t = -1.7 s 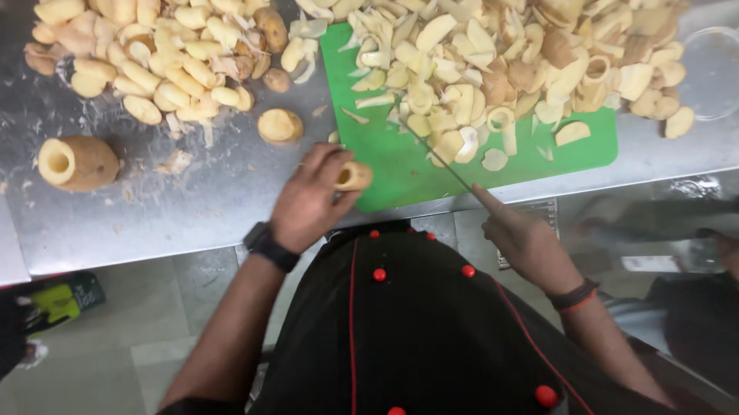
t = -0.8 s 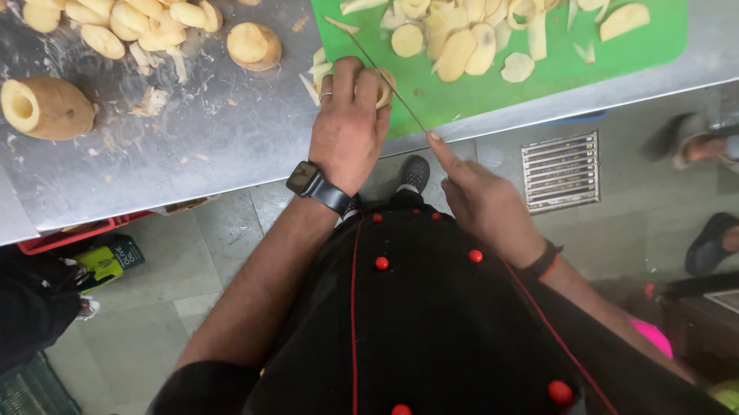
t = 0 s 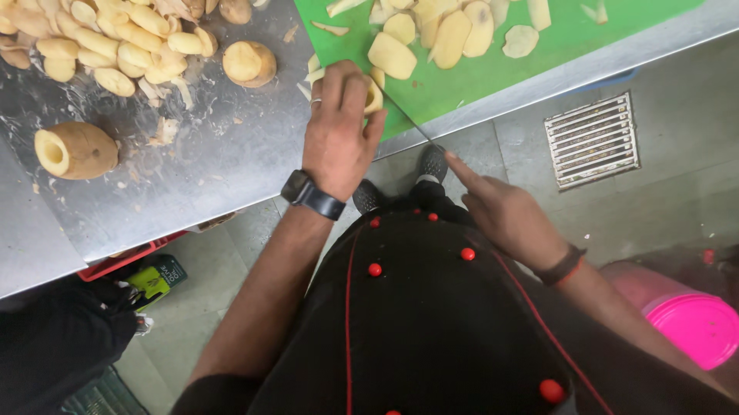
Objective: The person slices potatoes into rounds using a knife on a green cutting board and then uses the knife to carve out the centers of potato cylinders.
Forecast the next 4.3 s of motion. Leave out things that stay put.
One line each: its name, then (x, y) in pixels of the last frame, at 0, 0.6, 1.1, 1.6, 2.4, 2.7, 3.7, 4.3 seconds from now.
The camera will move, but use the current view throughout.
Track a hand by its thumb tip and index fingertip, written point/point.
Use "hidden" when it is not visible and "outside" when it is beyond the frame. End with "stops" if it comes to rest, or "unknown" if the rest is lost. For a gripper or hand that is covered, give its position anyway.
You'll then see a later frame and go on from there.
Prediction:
long kitchen knife: (411, 121) (407, 124) (400, 119) (397, 120) (409, 131) (403, 128) (410, 136) (409, 130)
hollowed potato: (367, 97) (366, 101) (363, 109) (365, 112) (366, 115) (365, 121) (361, 126) (366, 130)
left hand: (377, 115)/(369, 83) (370, 118)/(365, 83) (376, 123)/(360, 92) (374, 129)/(360, 87) (376, 129)/(360, 97) (383, 136)/(359, 99) (368, 143)/(359, 108) (381, 153)/(354, 105)

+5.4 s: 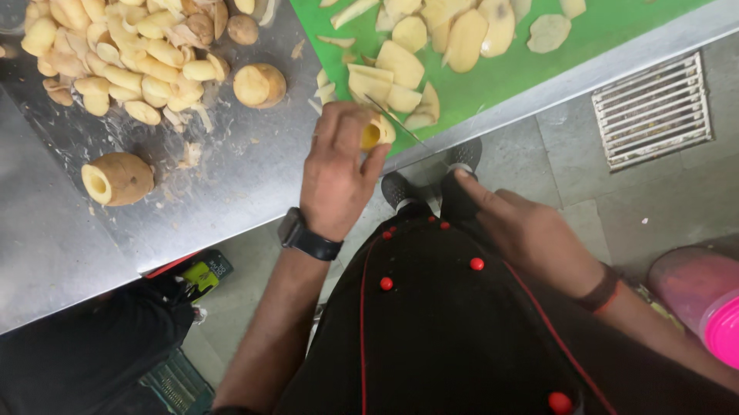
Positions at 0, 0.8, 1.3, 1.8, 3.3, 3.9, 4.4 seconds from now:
long kitchen knife: (413, 137) (396, 129) (418, 132) (423, 137) (426, 162) (415, 165) (418, 156)
left hand: (385, 146)/(372, 113) (382, 143)/(359, 110) (382, 153)/(357, 108) (379, 147)/(368, 106) (390, 150)/(357, 127) (377, 156)/(361, 132) (387, 153)/(371, 121)
right hand: (479, 222)/(457, 170) (464, 207)/(438, 153) (482, 213)/(462, 157) (484, 220)/(464, 167) (493, 237)/(479, 181) (484, 248)/(465, 192) (479, 240)/(464, 185)

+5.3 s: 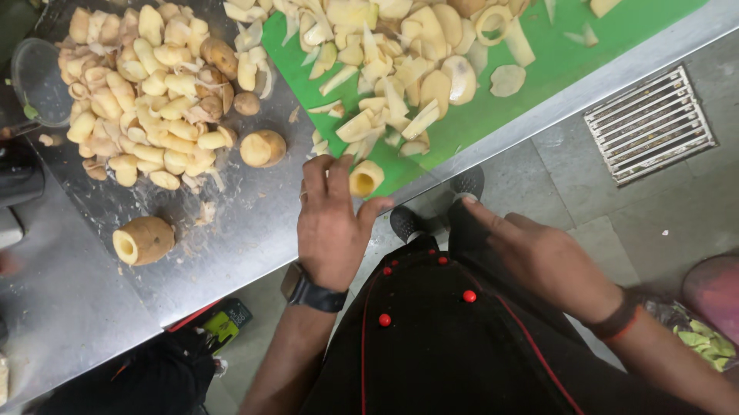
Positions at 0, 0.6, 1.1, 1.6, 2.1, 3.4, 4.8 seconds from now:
long kitchen knife: (427, 172) (413, 187) (429, 167) (409, 189) (430, 166) (391, 146) (414, 126)
hollowed potato: (366, 179) (365, 176) (366, 175) (365, 175) (367, 178) (359, 167) (343, 156)
left hand: (386, 200)/(349, 158) (359, 193)/(364, 174) (386, 197)/(350, 157) (369, 191)/(361, 166) (379, 206)/(361, 154) (383, 183)/(335, 132) (356, 159)/(327, 131)
right hand: (493, 249)/(470, 197) (477, 257)/(454, 207) (495, 249)/(470, 198) (473, 268)/(450, 209) (497, 243)/(474, 190) (468, 224)/(440, 173) (482, 233)/(465, 175)

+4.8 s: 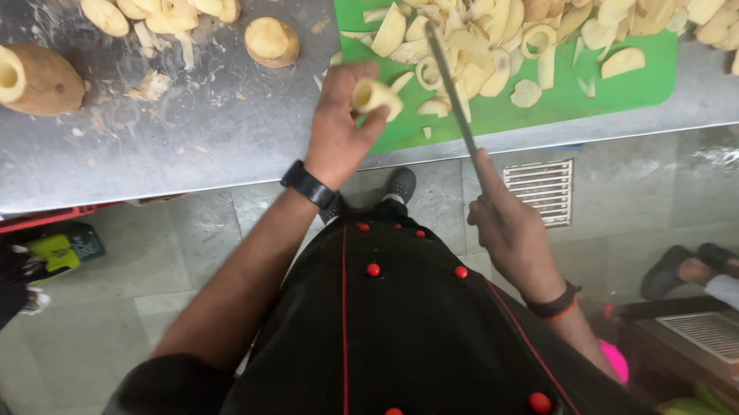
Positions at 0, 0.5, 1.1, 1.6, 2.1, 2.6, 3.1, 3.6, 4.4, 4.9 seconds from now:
long kitchen knife: (454, 98) (429, 126) (425, 128) (480, 135) (536, 107) (696, 120) (618, 90) (508, 60) (497, 131) (500, 177)
hollowed potato: (376, 98) (397, 106) (403, 107) (368, 109) (397, 84) hidden hidden hidden hidden hidden
large hollowed potato: (38, 80) (38, 80) (38, 80) (38, 80) (38, 80) (38, 80) (38, 80) (38, 80) (173, 141) (448, 135)
left hand: (385, 108)/(376, 63) (388, 128)/(398, 85) (391, 124)/(397, 86) (357, 89)/(367, 89) (389, 45)/(408, 45) unknown
right hand: (477, 218)/(484, 160) (455, 218)/(460, 162) (446, 222)/(453, 167) (498, 241)/(505, 188) (541, 216)/(557, 160) (625, 210)/(676, 167) (592, 186)/(617, 144) (512, 134)/(509, 97) (527, 212)/(524, 158) (519, 253)/(525, 202)

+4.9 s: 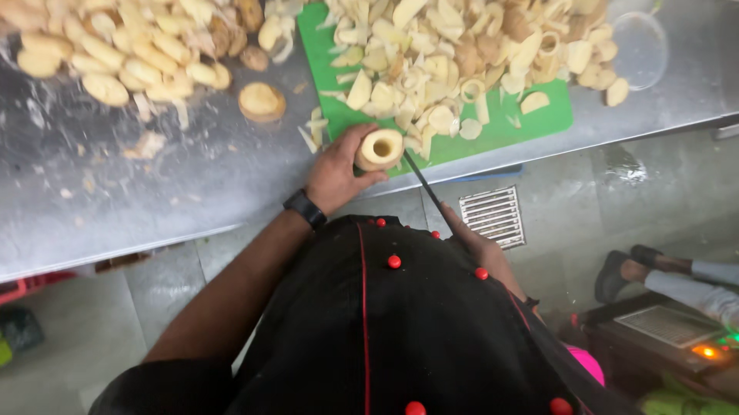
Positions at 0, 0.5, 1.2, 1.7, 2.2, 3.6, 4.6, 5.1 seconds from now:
long kitchen knife: (426, 187) (402, 149) (400, 178) (398, 153) (401, 159) (382, 157) (386, 177) (383, 182)
large hollowed potato: (380, 150) (377, 150) (374, 146) (376, 141) (370, 145) (355, 153) (351, 159) (351, 163)
left hand: (386, 176)/(374, 124) (373, 170)/(375, 138) (366, 164)/(372, 139) (369, 158)/(371, 128) (369, 164)/(366, 129) (358, 168)/(347, 132) (348, 177)/(350, 146) (351, 175)/(349, 147)
right hand: (451, 250)/(448, 205) (435, 233)/(433, 185) (431, 252)/(426, 208) (431, 225)/(426, 181) (435, 233)/(432, 186) (426, 224)/(416, 180) (427, 246)/(415, 201) (424, 241)/(413, 198)

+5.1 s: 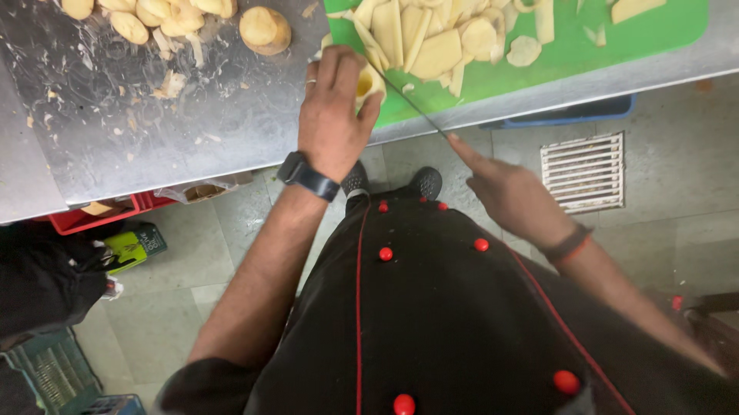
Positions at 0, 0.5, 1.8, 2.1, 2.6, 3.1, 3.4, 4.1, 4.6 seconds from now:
long kitchen knife: (416, 107) (405, 96) (404, 97) (422, 119) (416, 113) (400, 92) (422, 121) (419, 126) (418, 131)
large hollowed potato: (367, 85) (372, 89) (374, 89) (372, 91) (371, 90) (378, 96) (381, 100) (391, 99) (391, 102)
left hand: (377, 101)/(367, 63) (383, 103)/(369, 65) (385, 103)/(368, 68) (373, 110)/(372, 70) (380, 109)/(367, 69) (386, 118)/(372, 73) (382, 123)/(382, 77) (386, 121)/(394, 83) (382, 124)/(399, 96)
right hand: (469, 182)/(453, 127) (467, 185)/(447, 130) (459, 187)/(442, 130) (470, 206)/(459, 149) (469, 190)/(454, 137) (452, 185)/(440, 125) (471, 203)/(459, 148) (463, 211)/(457, 153) (463, 221)/(456, 162)

